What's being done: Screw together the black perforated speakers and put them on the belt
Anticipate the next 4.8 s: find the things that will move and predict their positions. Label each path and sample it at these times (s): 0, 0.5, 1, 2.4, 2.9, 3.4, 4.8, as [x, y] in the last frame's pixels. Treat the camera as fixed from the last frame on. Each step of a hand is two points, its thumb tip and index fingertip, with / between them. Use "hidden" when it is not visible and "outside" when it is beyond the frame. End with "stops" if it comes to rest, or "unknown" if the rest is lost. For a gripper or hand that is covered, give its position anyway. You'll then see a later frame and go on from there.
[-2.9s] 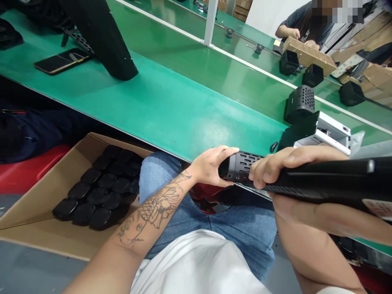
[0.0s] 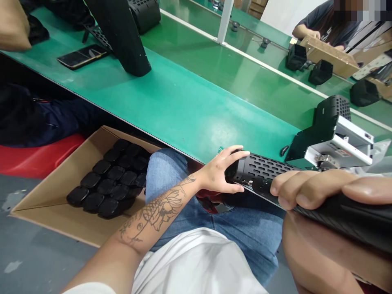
black perforated speaker: [258, 173] [257, 172] [251, 169] [266, 180] [273, 180] [262, 167] [261, 167]
black electric screwdriver: hidden hidden [326, 197] hidden outside outside outside
left hand: [242, 191]/[251, 155] [239, 185]/[249, 155] [239, 185]/[250, 155] [247, 233]/[265, 229] [266, 193]/[299, 182] [268, 185]/[285, 158] [270, 186]/[284, 159]

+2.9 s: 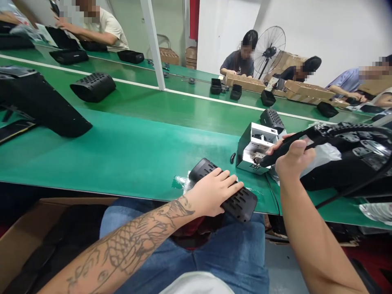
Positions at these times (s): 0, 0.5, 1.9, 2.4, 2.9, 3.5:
black perforated speaker: [225, 191] [215, 182] [214, 183] [218, 183] [217, 184] [212, 184]
black electric screwdriver: [297, 145] [306, 188] [284, 175] [290, 144] [275, 152] [241, 171]
left hand: [224, 207]/[243, 184] [226, 197]/[228, 168] [227, 197]/[228, 169] [226, 189]/[225, 168] [215, 169]/[207, 171] [215, 169]/[207, 171]
right hand: [304, 140]/[285, 140] [387, 222]/[296, 173] [331, 183]/[272, 165] [311, 137]/[281, 139] unknown

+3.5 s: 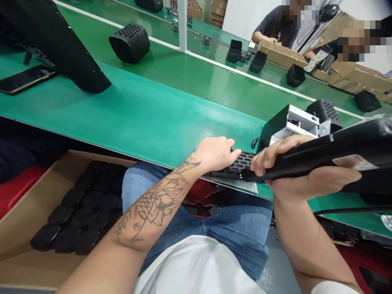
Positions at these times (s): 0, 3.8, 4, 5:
black perforated speaker: [233, 165] [236, 165] [218, 136] [230, 84]
black electric screwdriver: [322, 154] hidden hidden [228, 140]
left hand: [240, 150]/[229, 151] [208, 185]/[218, 148] [195, 153]/[194, 122] [188, 77]/[175, 62]

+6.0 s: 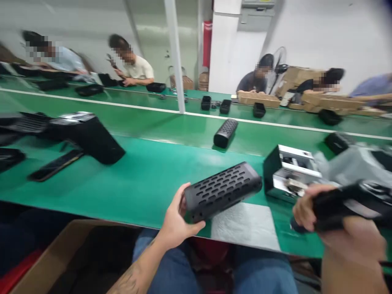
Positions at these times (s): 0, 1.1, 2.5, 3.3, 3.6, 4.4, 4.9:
black perforated speaker: [222, 191] [250, 224] [250, 222] [244, 221] [242, 221] stops
black electric screwdriver: [343, 206] outside [384, 235] [358, 190] [352, 179] [387, 249] [341, 238]
left hand: [203, 218]/[189, 183] [227, 248]/[223, 202] [227, 246]/[221, 203] [225, 241]/[219, 202] [222, 237]/[218, 200] [225, 241]/[219, 201] [226, 242]/[219, 201]
right hand: [350, 212]/[308, 189] outside outside/[360, 215] unknown

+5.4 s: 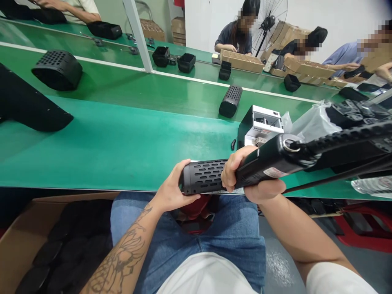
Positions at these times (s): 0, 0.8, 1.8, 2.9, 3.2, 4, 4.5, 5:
black perforated speaker: [209, 176] [216, 175] [217, 175] [217, 177] [207, 176] [201, 178] [199, 177] [194, 180]
black electric screwdriver: [266, 162] [300, 121] [299, 128] [280, 176] [237, 170] [218, 173] [208, 176] [195, 158]
left hand: [197, 194]/[190, 161] [197, 193]/[190, 162] [198, 194]/[190, 162] [201, 197]/[190, 162] [202, 199]/[191, 162] [203, 201]/[192, 162] [203, 193]/[191, 162] [205, 199]/[192, 162]
right hand: [275, 198]/[232, 167] [314, 110]/[293, 116] [329, 120]/[300, 118] unknown

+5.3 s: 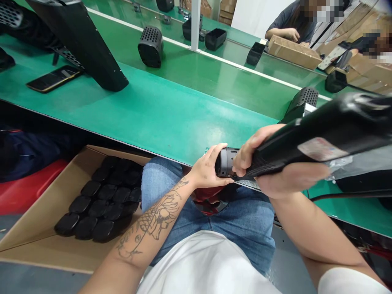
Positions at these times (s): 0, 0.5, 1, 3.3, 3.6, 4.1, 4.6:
black perforated speaker: [228, 163] [239, 165] [234, 163] [237, 167] [246, 168] [260, 178] [246, 161]
black electric screwdriver: [309, 139] [339, 156] [339, 151] hidden outside outside outside
left hand: [233, 183]/[228, 145] [232, 183]/[233, 149] [231, 179]/[232, 152] [233, 183]/[231, 154] [241, 199]/[235, 173] [258, 200]/[296, 190] [265, 181]/[258, 147]

